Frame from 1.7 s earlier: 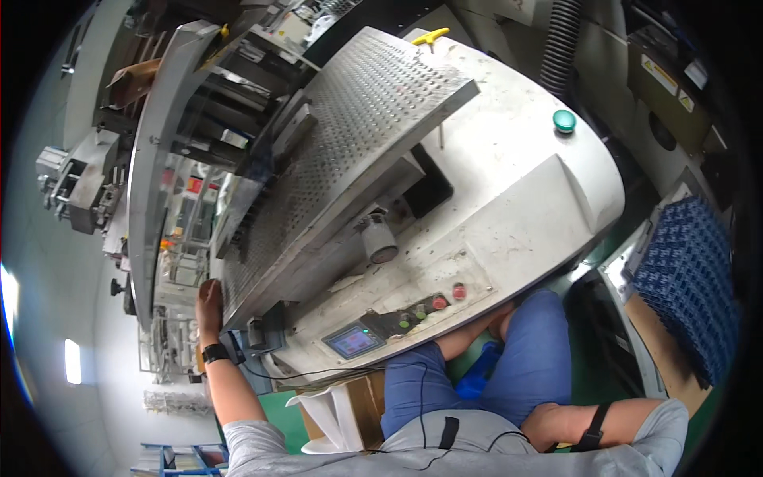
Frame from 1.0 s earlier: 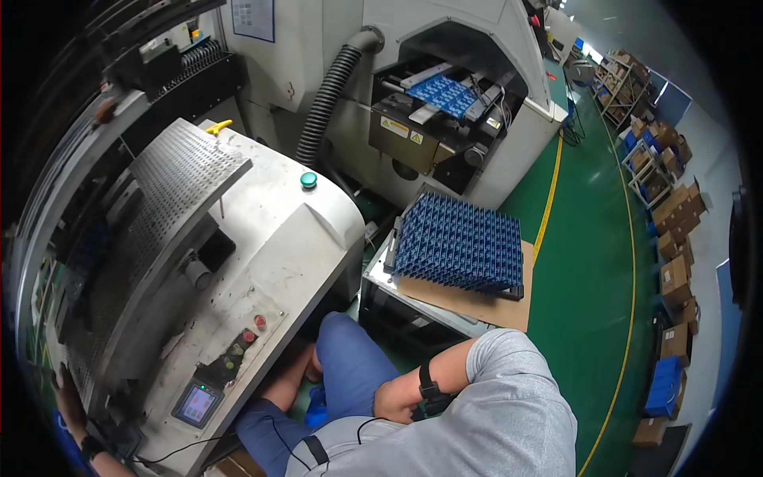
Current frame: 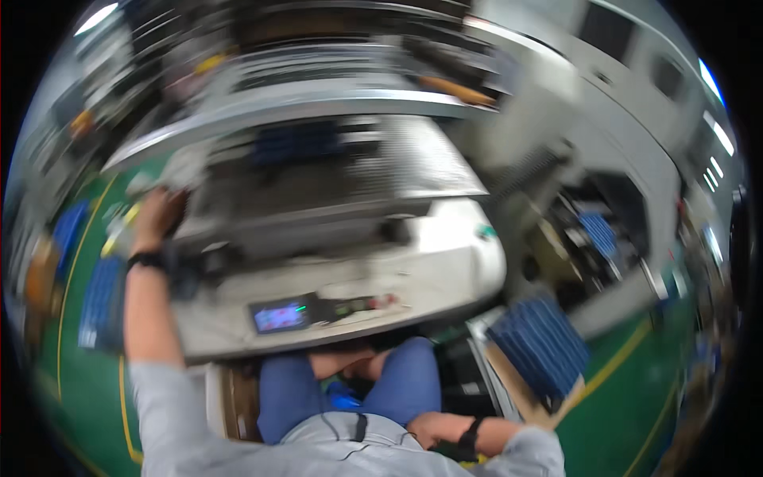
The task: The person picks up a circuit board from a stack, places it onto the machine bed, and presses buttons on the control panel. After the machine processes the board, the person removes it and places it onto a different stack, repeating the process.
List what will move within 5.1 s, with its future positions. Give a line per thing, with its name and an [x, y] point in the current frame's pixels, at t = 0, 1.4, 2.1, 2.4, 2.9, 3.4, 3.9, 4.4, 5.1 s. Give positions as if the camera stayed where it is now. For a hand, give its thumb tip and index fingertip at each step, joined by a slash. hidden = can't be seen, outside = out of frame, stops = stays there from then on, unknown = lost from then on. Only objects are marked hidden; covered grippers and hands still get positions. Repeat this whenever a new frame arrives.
left hand: [185, 200]/[174, 199] [184, 188]/[166, 188] [168, 197]/[171, 188] [163, 197]/[168, 186] [162, 195]/[167, 184] [167, 191]/[163, 189] [161, 186]/[161, 180] stops
right hand: [416, 454]/[420, 450] [415, 451]/[414, 443] [416, 455]/[410, 449] [417, 456]/[414, 449] [421, 453]/[416, 447] [418, 455]/[411, 446] [513, 363]/[521, 364] [576, 384]/[571, 393] [570, 386]/[566, 394]

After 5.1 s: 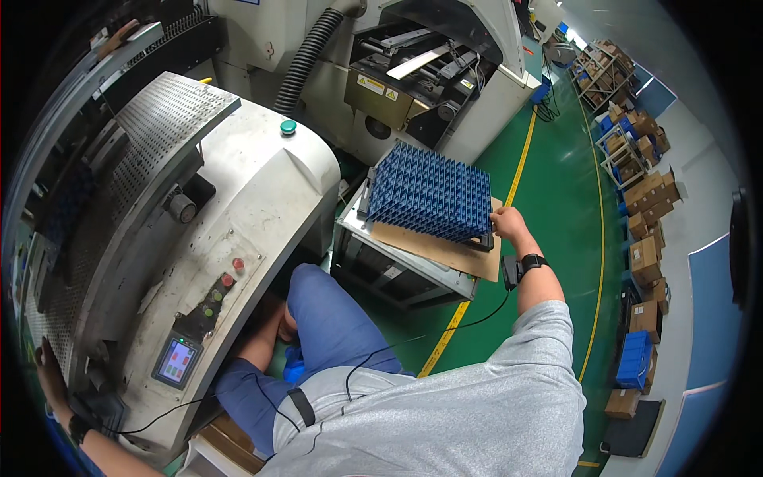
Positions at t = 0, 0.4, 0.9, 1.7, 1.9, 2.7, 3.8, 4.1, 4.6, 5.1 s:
blue circuit board: [489, 203] [495, 197] [529, 115] [407, 62] [407, 63] [420, 55] stops
left hand: [43, 344]/[39, 340] [49, 345]/[45, 339] [48, 344]/[44, 344] [50, 348]/[47, 349] stops
right hand: [490, 215]/[492, 223] [501, 208]/[505, 213] [542, 138]/[536, 144] [428, 77]/[425, 83] [430, 80]/[426, 85] [442, 76]/[438, 79] [390, 333]/[393, 323] [385, 336]/[388, 327] [388, 336]/[387, 329] [380, 344]/[384, 338]

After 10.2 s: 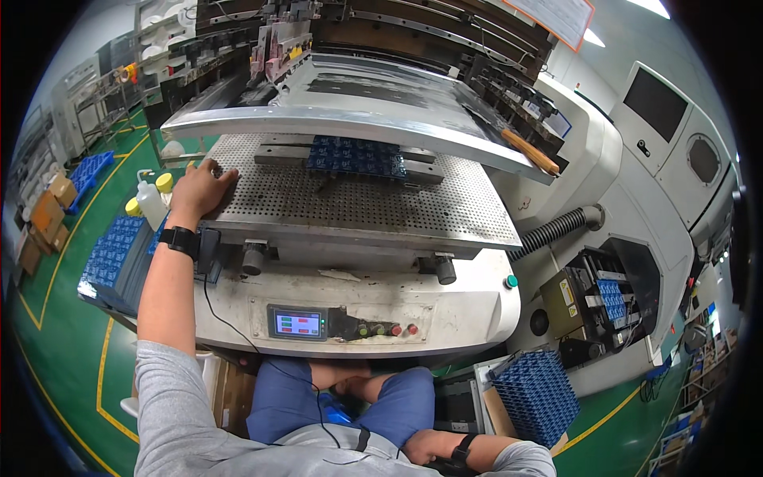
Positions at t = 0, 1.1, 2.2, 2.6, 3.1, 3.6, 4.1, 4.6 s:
right hand: [424, 463]/[425, 463] [420, 462]/[425, 464] [426, 460]/[420, 463] [419, 463]/[422, 465] [419, 461]/[421, 463] [418, 455]/[419, 454] [416, 453]/[417, 451] [410, 469]/[405, 467]

